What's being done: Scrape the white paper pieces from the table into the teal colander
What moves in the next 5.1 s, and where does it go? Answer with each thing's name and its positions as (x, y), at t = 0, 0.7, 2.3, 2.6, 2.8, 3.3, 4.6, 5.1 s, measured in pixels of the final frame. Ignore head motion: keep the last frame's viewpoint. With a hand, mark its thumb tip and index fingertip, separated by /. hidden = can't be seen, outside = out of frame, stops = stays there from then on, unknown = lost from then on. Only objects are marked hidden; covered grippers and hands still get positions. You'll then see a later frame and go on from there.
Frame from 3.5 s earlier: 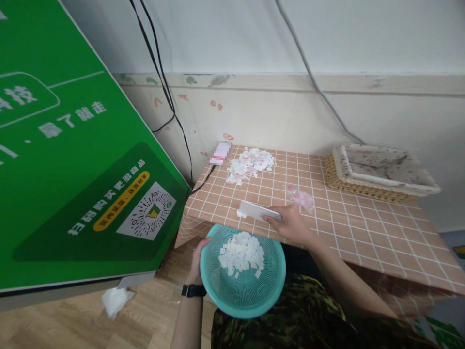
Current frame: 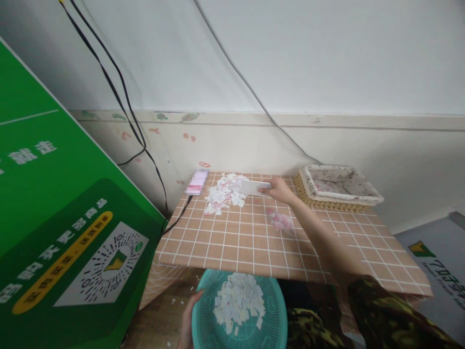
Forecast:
teal plastic colander: hidden (240, 318) hidden (239, 324) (239, 324) stops
white scraper card: (254, 188) (254, 201) (253, 213) (251, 213) (249, 217) (249, 222) (259, 229) (257, 221)
small clump of white paper scraps: hidden (239, 210) (238, 219) (238, 219) (236, 221) (234, 225) (234, 234) (233, 242)
right hand: (261, 190)/(261, 192) (260, 203)/(263, 207) (259, 218)/(255, 215) (257, 218)/(254, 216) (256, 222)/(252, 222) (255, 226)/(251, 225) (264, 236)/(261, 235) (263, 225)/(260, 220)

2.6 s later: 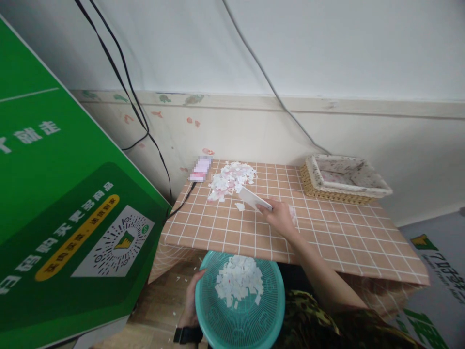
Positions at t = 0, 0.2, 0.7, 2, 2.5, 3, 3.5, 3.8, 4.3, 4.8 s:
white scraper card: (254, 201) (253, 204) (253, 208) (262, 215) (261, 208) (251, 233) (248, 227) (248, 235) (246, 226) (250, 218)
small clump of white paper scraps: (240, 207) (240, 207) (237, 211) (237, 220) (236, 227) (233, 236) (230, 245) (230, 245) hidden hidden
left hand: (208, 270)/(212, 271) (208, 270)/(213, 271) (208, 270)/(211, 272) (208, 270)/(211, 272) (205, 268)/(212, 269) (201, 268)/(207, 269) (199, 269)/(205, 269) stops
right hand: (261, 205)/(257, 203) (259, 209)/(255, 209) (259, 213)/(254, 211) (268, 222)/(264, 221) (266, 212)/(263, 207) (262, 237)/(251, 234) (255, 231)/(250, 231) (253, 240)/(245, 237) (253, 233)/(249, 228) (256, 220)/(254, 214)

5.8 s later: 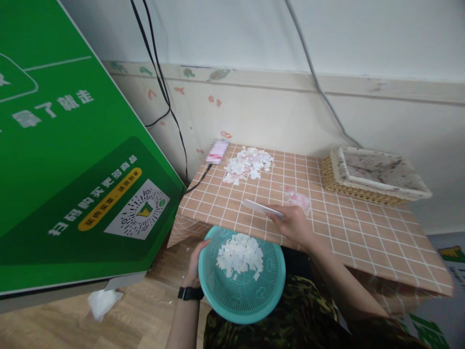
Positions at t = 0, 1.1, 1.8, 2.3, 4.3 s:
white scraper card: (262, 208) (270, 201) (269, 225) (269, 225) (290, 166)
right hand: (272, 214)/(263, 208) (280, 205)/(274, 193) (251, 201)/(246, 195) (251, 198)/(252, 198) (302, 161)/(298, 161)

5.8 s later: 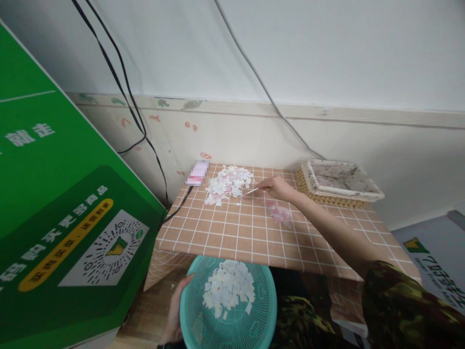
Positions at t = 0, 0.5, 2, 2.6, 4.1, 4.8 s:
white scraper card: (256, 190) (260, 200) hidden (261, 221) (249, 200) (254, 201)
right hand: (261, 188)/(255, 191) (272, 196)/(265, 197) unknown

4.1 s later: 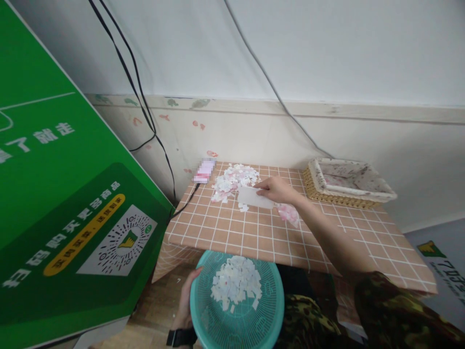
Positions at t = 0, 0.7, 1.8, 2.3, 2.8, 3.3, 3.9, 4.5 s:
white scraper card: (255, 198) (260, 199) (254, 214) (259, 212) (258, 214) (252, 211) (249, 213) (235, 236)
small clump of white paper scraps: (243, 207) (244, 208) (238, 224) (237, 224) (237, 224) (236, 226) (233, 231) hidden
right hand: (260, 191)/(253, 190) (265, 192)/(258, 189) (260, 205)/(252, 201) (265, 204)/(258, 201) (262, 207)/(256, 203) (258, 201)/(251, 197) (253, 207)/(245, 202) (252, 249)/(233, 239)

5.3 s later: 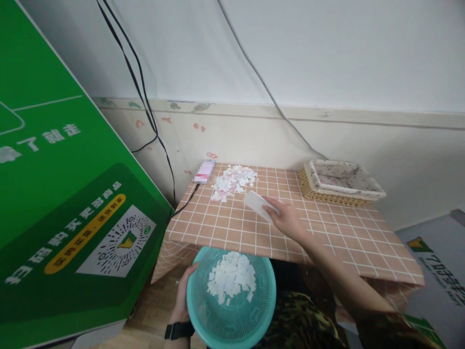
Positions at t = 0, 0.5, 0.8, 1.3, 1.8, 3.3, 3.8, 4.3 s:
white scraper card: (261, 207) (257, 183) (262, 187) (252, 186) (261, 189) (272, 193) (252, 215) (287, 186)
right hand: (267, 207)/(261, 197) (265, 184)/(259, 180) (269, 186)/(262, 184) (261, 185)/(255, 183) (268, 187)/(262, 186) (279, 192)/(273, 191) (257, 214)/(253, 205) (294, 187)/(291, 180)

